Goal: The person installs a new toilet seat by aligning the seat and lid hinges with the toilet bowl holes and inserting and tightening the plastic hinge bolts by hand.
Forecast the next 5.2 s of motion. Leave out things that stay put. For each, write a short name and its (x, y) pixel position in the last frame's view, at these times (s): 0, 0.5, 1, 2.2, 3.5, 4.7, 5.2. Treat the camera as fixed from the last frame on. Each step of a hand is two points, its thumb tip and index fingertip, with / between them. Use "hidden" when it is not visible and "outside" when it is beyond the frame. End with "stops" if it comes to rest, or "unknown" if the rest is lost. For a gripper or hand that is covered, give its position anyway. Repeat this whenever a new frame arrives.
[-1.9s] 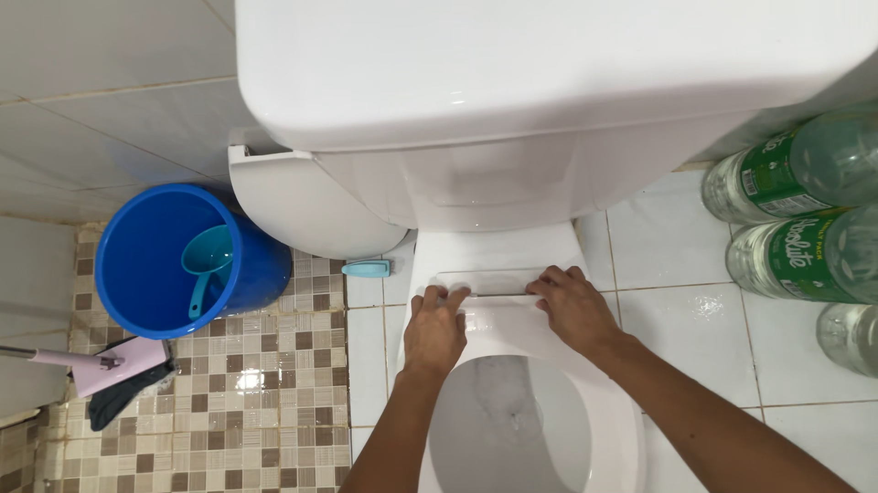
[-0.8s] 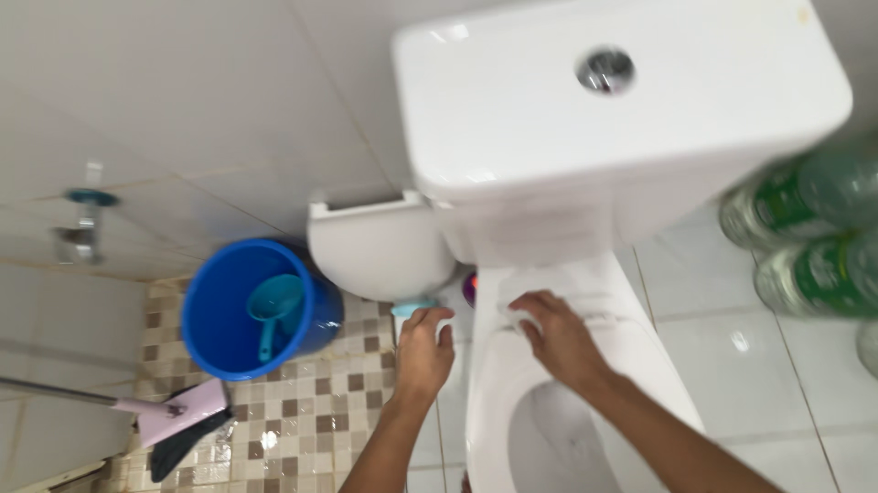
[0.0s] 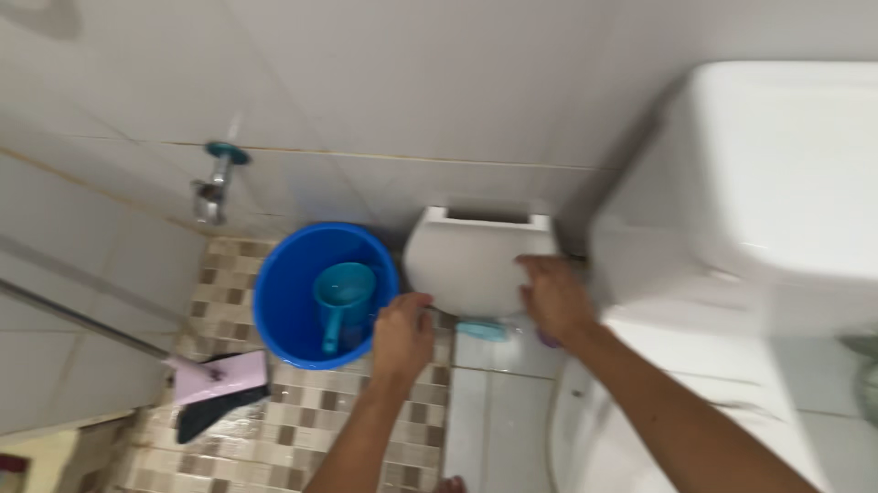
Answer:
white toilet lid: (477, 263) (475, 262) (472, 275) outside outside stops
left hand: (425, 312)/(428, 299) (400, 292)/(404, 280) (402, 294)/(380, 246) (632, 474)/(605, 461) (622, 433)/(602, 408) (628, 434)/(609, 423) (631, 436)/(611, 428)
right hand: (526, 292)/(520, 265) (510, 264)/(502, 221) (509, 290)/(506, 283) outside/(816, 468) (773, 458)/(777, 441) (737, 419)/(718, 398) (661, 410)/(661, 415)

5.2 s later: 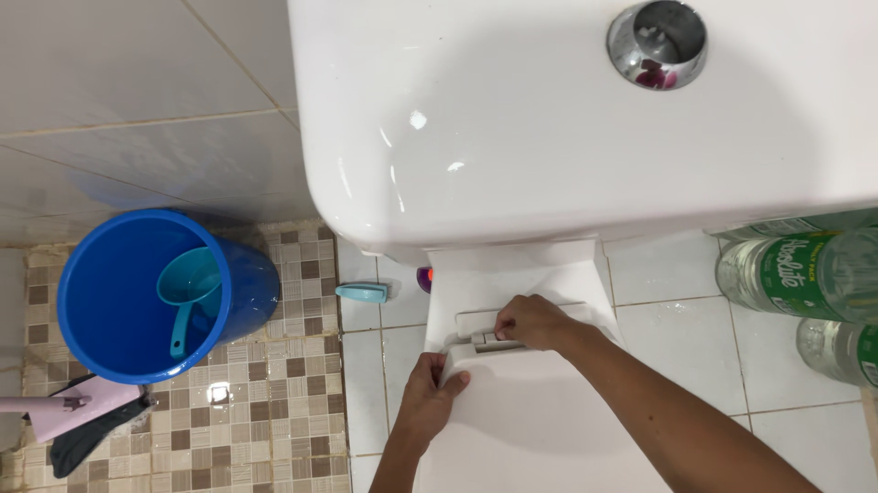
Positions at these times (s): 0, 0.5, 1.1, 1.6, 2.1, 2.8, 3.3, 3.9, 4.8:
white toilet lid: (528, 427) (528, 425) (524, 425) (525, 428) (531, 441) (532, 439) (541, 442) (536, 441) (536, 451)
left hand: (467, 372)/(453, 367) (452, 372)/(439, 353) (464, 340)/(465, 335) (464, 337)/(461, 339) (460, 343)/(460, 343) (466, 342)/(463, 336) (468, 339)/(468, 333) (462, 333)/(459, 331) (463, 342)/(461, 338)
right hand: (503, 335)/(505, 339) (504, 331)/(510, 339) (511, 338)/(508, 340) (501, 341)/(502, 339) (499, 379)/(504, 361) (487, 375)/(499, 325) (488, 370)/(489, 340) (484, 369)/(497, 338) (498, 385)/(496, 363)

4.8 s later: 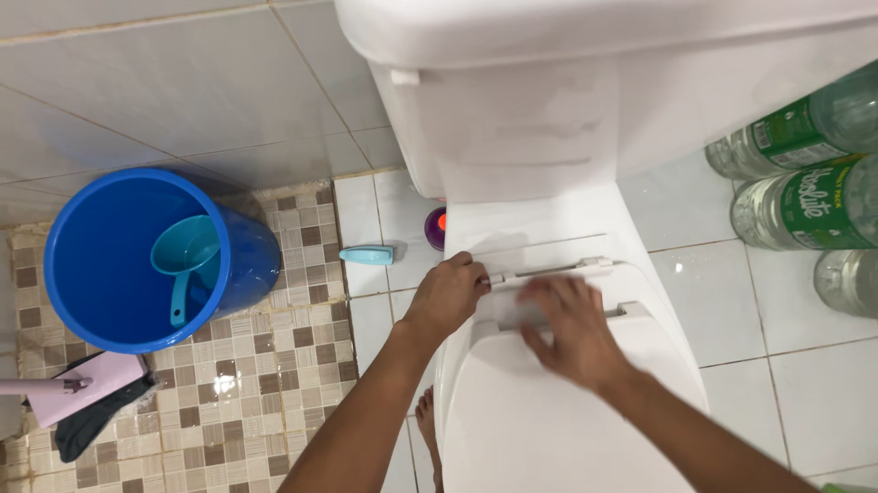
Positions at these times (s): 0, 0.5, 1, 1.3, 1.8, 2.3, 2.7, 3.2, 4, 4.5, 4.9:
white plastic hinge pin: (486, 282) (441, 275) (479, 281) (495, 274) (572, 242) hidden hidden hidden (481, 287) (478, 275) (474, 276)
left hand: (484, 286)/(481, 282) (421, 284)/(427, 280) (468, 293)/(467, 290) (487, 286)/(485, 287) (557, 254)/(551, 259) (627, 271)/(605, 253) (564, 249)/(553, 254) (572, 243)/(562, 250) (472, 300)/(470, 302) stops
right hand: (528, 324)/(524, 299) (510, 279)/(510, 273) (622, 266)/(621, 256) (612, 260)/(605, 253) (611, 268)/(608, 265) (616, 272)/(608, 265) (608, 268)/(604, 262) (606, 267)/(603, 261) (616, 261)/(618, 257) (619, 259)/(620, 254) (615, 271)/(615, 259)

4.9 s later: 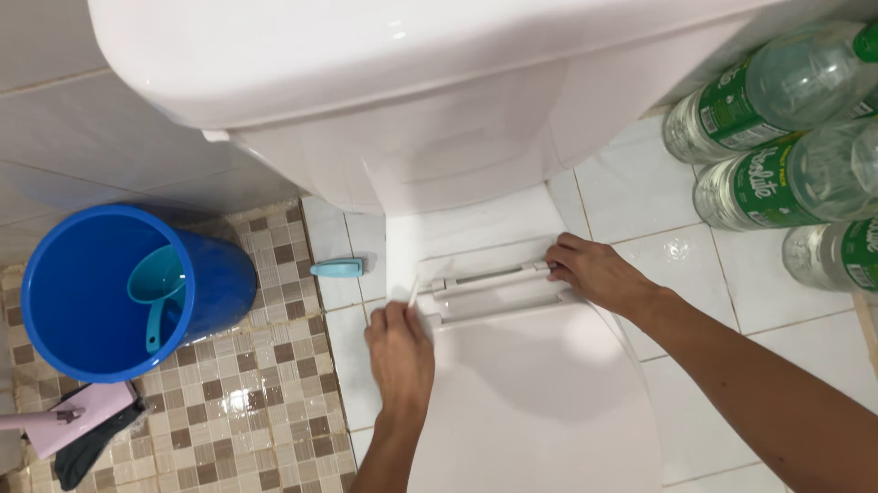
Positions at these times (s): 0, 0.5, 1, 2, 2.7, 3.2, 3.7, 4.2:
white plastic hinge pin: (413, 293) (497, 269) (515, 257) (415, 337) (419, 294) (409, 303) (414, 321) (415, 311)
white plastic hinge pin: (545, 266) (567, 254) (547, 267) (567, 282) hidden hidden (575, 289) (581, 279)
left hand: (413, 311)/(412, 313) (482, 281)/(483, 280) (505, 266)/(504, 271) (409, 354)/(413, 362) (417, 306)/(419, 310) (405, 319)/(407, 324) (412, 339)/(421, 345) (415, 330)/(422, 334)
right hand: (553, 277)/(553, 266) (561, 267)/(560, 267) (555, 271)/(552, 262) (582, 290)/(577, 284) (509, 315)/(505, 313) (546, 277)/(539, 275) (584, 301)/(583, 300) (590, 290)/(586, 286)

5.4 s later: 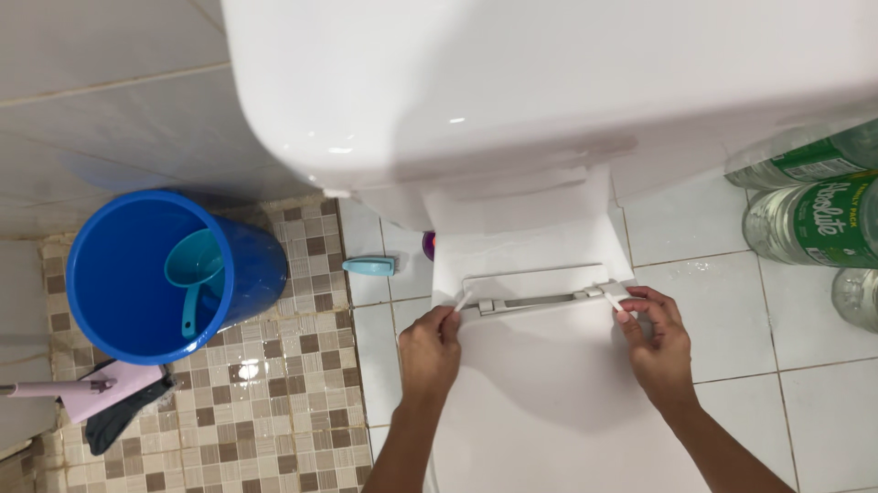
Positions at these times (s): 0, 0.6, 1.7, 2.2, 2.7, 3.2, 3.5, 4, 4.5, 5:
white plastic hinge pin: (462, 301) (459, 290) (443, 300) (463, 304) (473, 286) (539, 300) (536, 302) (542, 309) (545, 311) hidden
white plastic hinge pin: (613, 301) (616, 307) (491, 343) (582, 302) (605, 290) (599, 291) (599, 291) (594, 291) (592, 294) (588, 298)
left hand: (453, 312)/(452, 310) (453, 301)/(453, 300) (432, 312)/(437, 309) (453, 316)/(456, 311) (466, 289)/(474, 280) (523, 302)/(521, 300) (518, 302)/(521, 300) (519, 296)/(520, 300) (522, 298)/(516, 299) (518, 308)/(516, 304)
right hand: (621, 313)/(617, 310) (618, 317)/(620, 315) (505, 345)/(502, 340) (587, 312)/(590, 301) (617, 301)/(614, 298) (610, 299)/(609, 297) (612, 300)/(609, 297) (602, 300)/(598, 297) stops

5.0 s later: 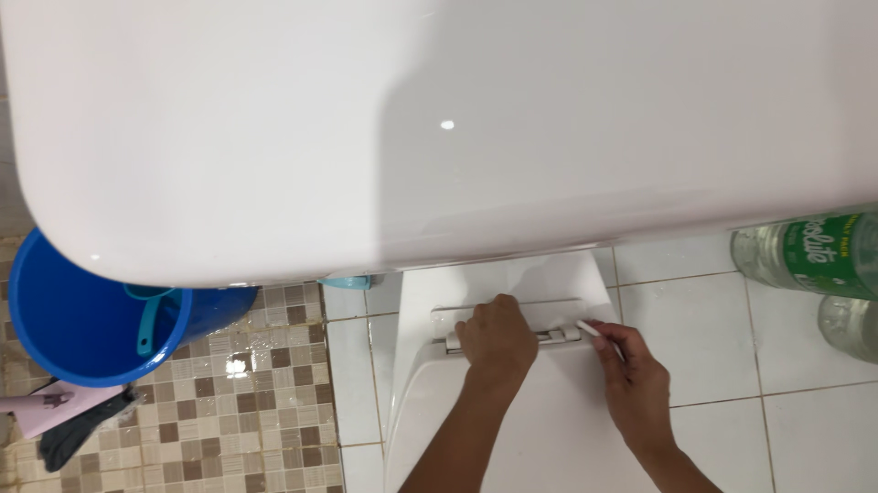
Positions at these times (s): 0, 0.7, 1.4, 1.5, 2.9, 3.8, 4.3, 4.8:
white plastic hinge pin: (587, 329) (586, 327) (582, 334) (584, 331) (566, 330) (588, 323) (577, 322) (577, 324)
left hand: (513, 332)/(510, 328) (523, 336)/(520, 329) (538, 331)/(542, 330) (525, 331)/(529, 328) (524, 347)/(525, 353) (519, 336)/(507, 334) (519, 337)/(512, 338) (508, 329)/(500, 325)
right hand: (599, 338)/(596, 329) (601, 338)/(598, 330) (599, 343)/(599, 338) (604, 342)/(599, 336) (587, 332)/(570, 327) (604, 333)/(599, 333) (594, 332)/(591, 325) (594, 334)/(597, 332)

